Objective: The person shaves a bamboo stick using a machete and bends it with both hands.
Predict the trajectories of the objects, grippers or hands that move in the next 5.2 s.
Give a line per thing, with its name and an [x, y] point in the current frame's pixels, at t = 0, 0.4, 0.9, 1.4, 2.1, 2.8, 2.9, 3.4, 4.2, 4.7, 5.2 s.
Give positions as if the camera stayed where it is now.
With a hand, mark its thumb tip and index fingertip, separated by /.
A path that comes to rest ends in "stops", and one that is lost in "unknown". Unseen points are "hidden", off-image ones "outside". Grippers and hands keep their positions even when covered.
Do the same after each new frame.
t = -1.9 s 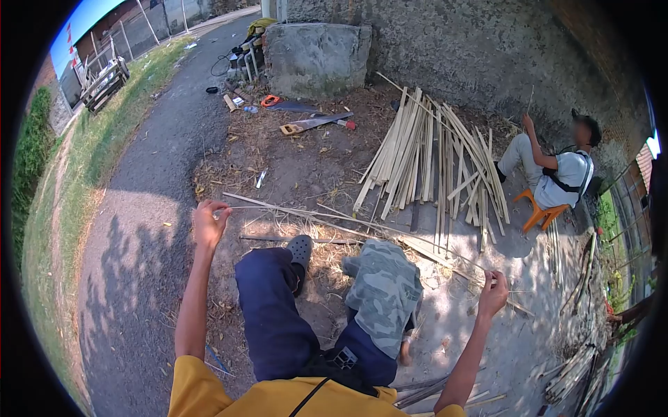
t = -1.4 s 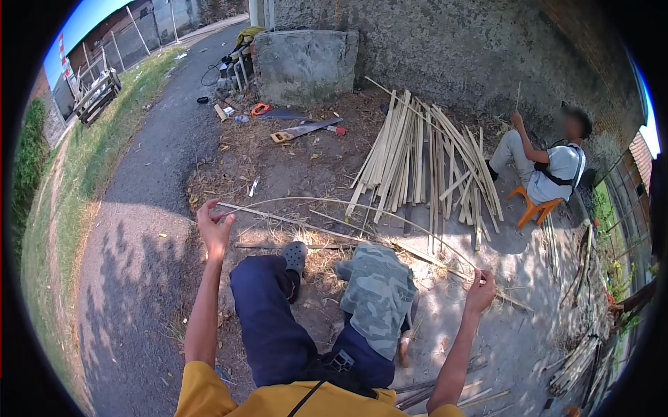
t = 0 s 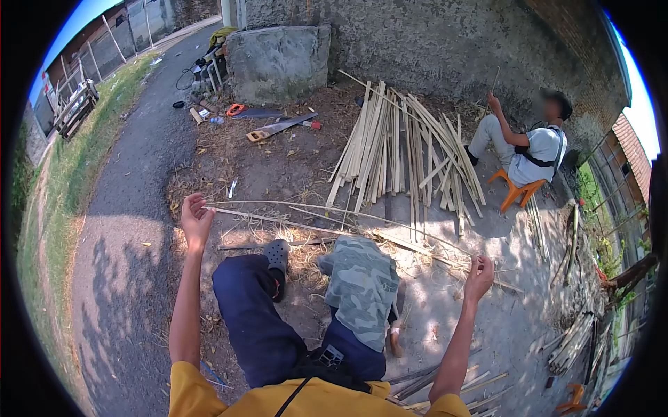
thin bamboo stick: [347, 212] [346, 207] [331, 194] [333, 226] [334, 193] [342, 229] [342, 223] [381, 264] [363, 259] [340, 251] [354, 277]
machete: [401, 300] [401, 300] [401, 300] [401, 300] [401, 300] [401, 300] [401, 300] [401, 300] [400, 304] [404, 300] [434, 272]
left hand: [212, 207]/[199, 191] [205, 196]/[195, 185] [203, 202]/[192, 191] [198, 213]/[196, 208] [207, 193]/[194, 189] [187, 201]/[179, 193] [184, 205]/[175, 194] [312, 267]/[311, 260] [334, 285]/[346, 292] [319, 279]/[325, 275] [340, 294]/[339, 289]
right hand: [474, 253]/[477, 255] [473, 248]/[481, 246] [461, 247]/[470, 249] [452, 246]/[457, 243] [466, 231]/[464, 230] [484, 245]/[489, 243] [489, 252]/[493, 249] [490, 254]/[493, 251] [389, 330]/[405, 330] [398, 322]/[405, 329] [432, 310]/[425, 319]

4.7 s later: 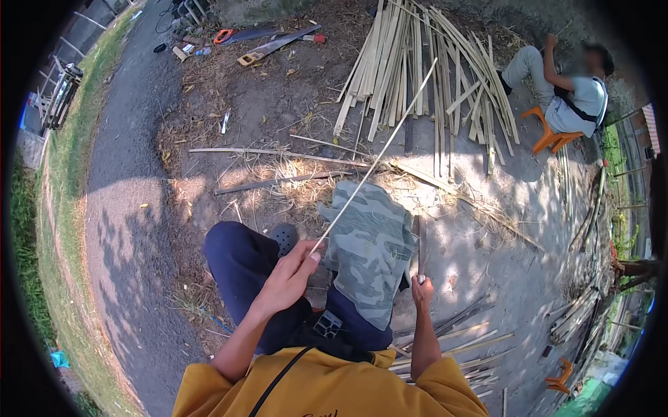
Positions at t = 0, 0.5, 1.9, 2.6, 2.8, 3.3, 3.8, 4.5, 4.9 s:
thin bamboo stick: [342, 211] [360, 248] [348, 263] [353, 261] [354, 261] [359, 256] [356, 259] stops
machete: [422, 253] [465, 255] [322, 262] [307, 265] [316, 261] [313, 261] [310, 261] [313, 261] [317, 253]
left hand: [314, 252]/[323, 243] [341, 269]/[341, 262] [307, 299]/[311, 296] [335, 279]/[337, 274] [315, 300]/[315, 291] [337, 273]/[345, 282] [333, 280]/[338, 285] stops
right hand: [413, 272]/[420, 279] [452, 283]/[442, 290] [362, 294]/[380, 282] [357, 292]/[378, 281] [358, 289]/[380, 281] stops

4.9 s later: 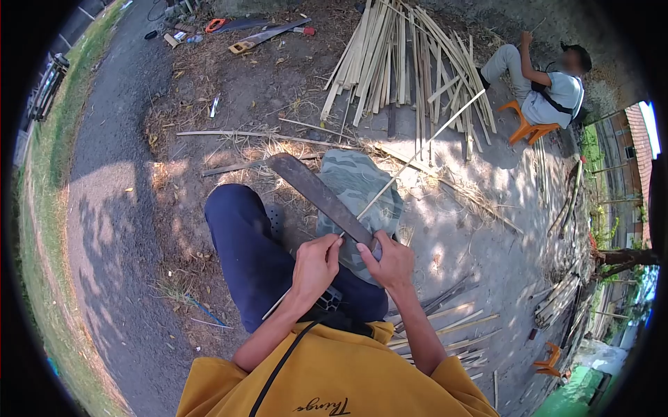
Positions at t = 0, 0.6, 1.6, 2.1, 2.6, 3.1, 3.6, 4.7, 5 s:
thin bamboo stick: [358, 218] [350, 227] [331, 244] [310, 253] [319, 251] [349, 220] [349, 217] [318, 251] [293, 270]
machete: [325, 200] [333, 193] [330, 194] [334, 190] [342, 193] [341, 191] [318, 197] [332, 185] [343, 177]
left hand: [336, 240]/[338, 238] [324, 250]/[327, 245] [279, 294]/[285, 297] [237, 311]/[236, 304] [280, 273]/[277, 271] [336, 229]/[337, 242] [337, 225]/[338, 240] [269, 293]/[268, 307] [232, 317]/[232, 329]
right hand: [358, 243]/[376, 240] [360, 239]/[376, 236] [359, 239]/[374, 237] [362, 237]/[376, 236] [366, 240]/[379, 237] [373, 241]/[386, 234] [354, 235]/[373, 233] [359, 228]/[374, 230] [361, 222]/[374, 224]

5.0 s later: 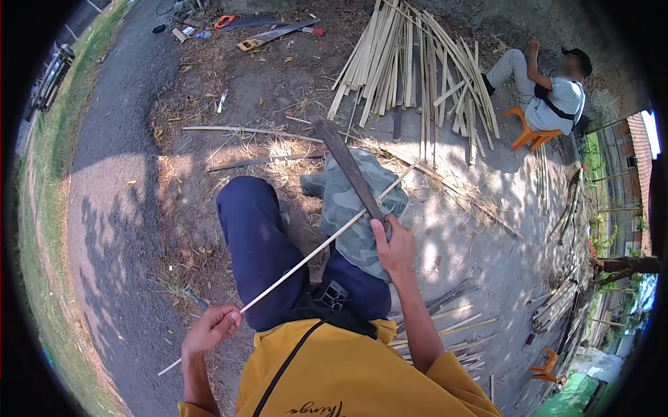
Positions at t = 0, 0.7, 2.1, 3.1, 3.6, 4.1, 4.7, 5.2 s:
thin bamboo stick: [301, 265] [300, 274] [336, 233] [356, 228] [356, 222] [345, 233] [311, 264] [282, 282]
machete: [353, 174] [362, 175] [349, 181] [342, 189] [337, 190] [335, 192] [352, 180] [351, 180]
left hand: [238, 311]/[237, 324] [269, 307]/[269, 312] [318, 249]/[316, 257] [355, 230]/[352, 240] [357, 221]/[355, 232] [341, 238]/[338, 251] [277, 296]/[275, 309] [234, 323]/[233, 335]

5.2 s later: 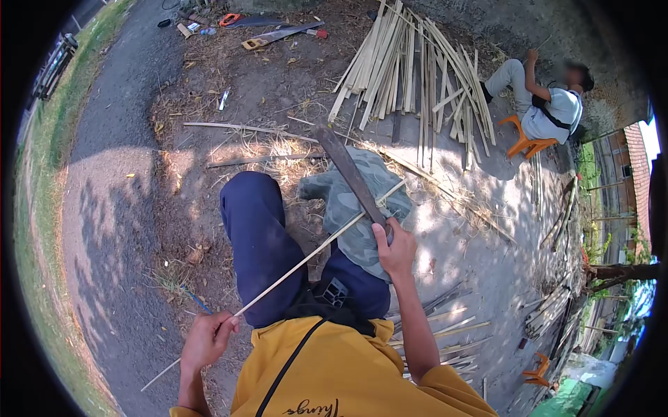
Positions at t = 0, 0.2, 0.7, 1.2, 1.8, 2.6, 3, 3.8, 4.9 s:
thin bamboo stick: [284, 277] [270, 287] [311, 247] [343, 241] [343, 235] [328, 245] [311, 260] [319, 253] [277, 290]
left hand: [235, 317]/[233, 329] [217, 329]/[214, 339] [291, 261]/[290, 271] [343, 246]/[342, 240] [348, 235]/[346, 231] [334, 242]/[336, 237] [307, 263]/[309, 259] [313, 255]/[311, 254] [232, 321]/[232, 321]

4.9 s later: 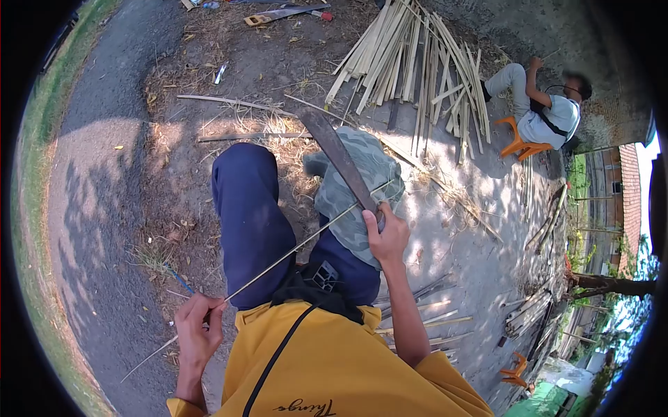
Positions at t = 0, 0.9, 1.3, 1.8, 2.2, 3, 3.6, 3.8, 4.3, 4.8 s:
thin bamboo stick: [266, 270] [279, 247] [322, 211] [340, 206] [331, 215] [334, 215] [335, 215] [331, 218] [323, 224] [283, 257]
machete: [344, 165] [359, 160] [357, 164] [338, 171] [342, 164] [337, 167] [336, 167] [342, 168] [331, 171] [351, 158]
left hand: [217, 302]/[217, 302] [272, 254]/[265, 249] [332, 204]/[330, 208] [346, 203]/[343, 212] [335, 210]/[334, 218] [340, 207]/[339, 222] [340, 208]/[339, 223] [337, 210]/[335, 224] [329, 218]/[326, 230] [283, 256]/[285, 267]

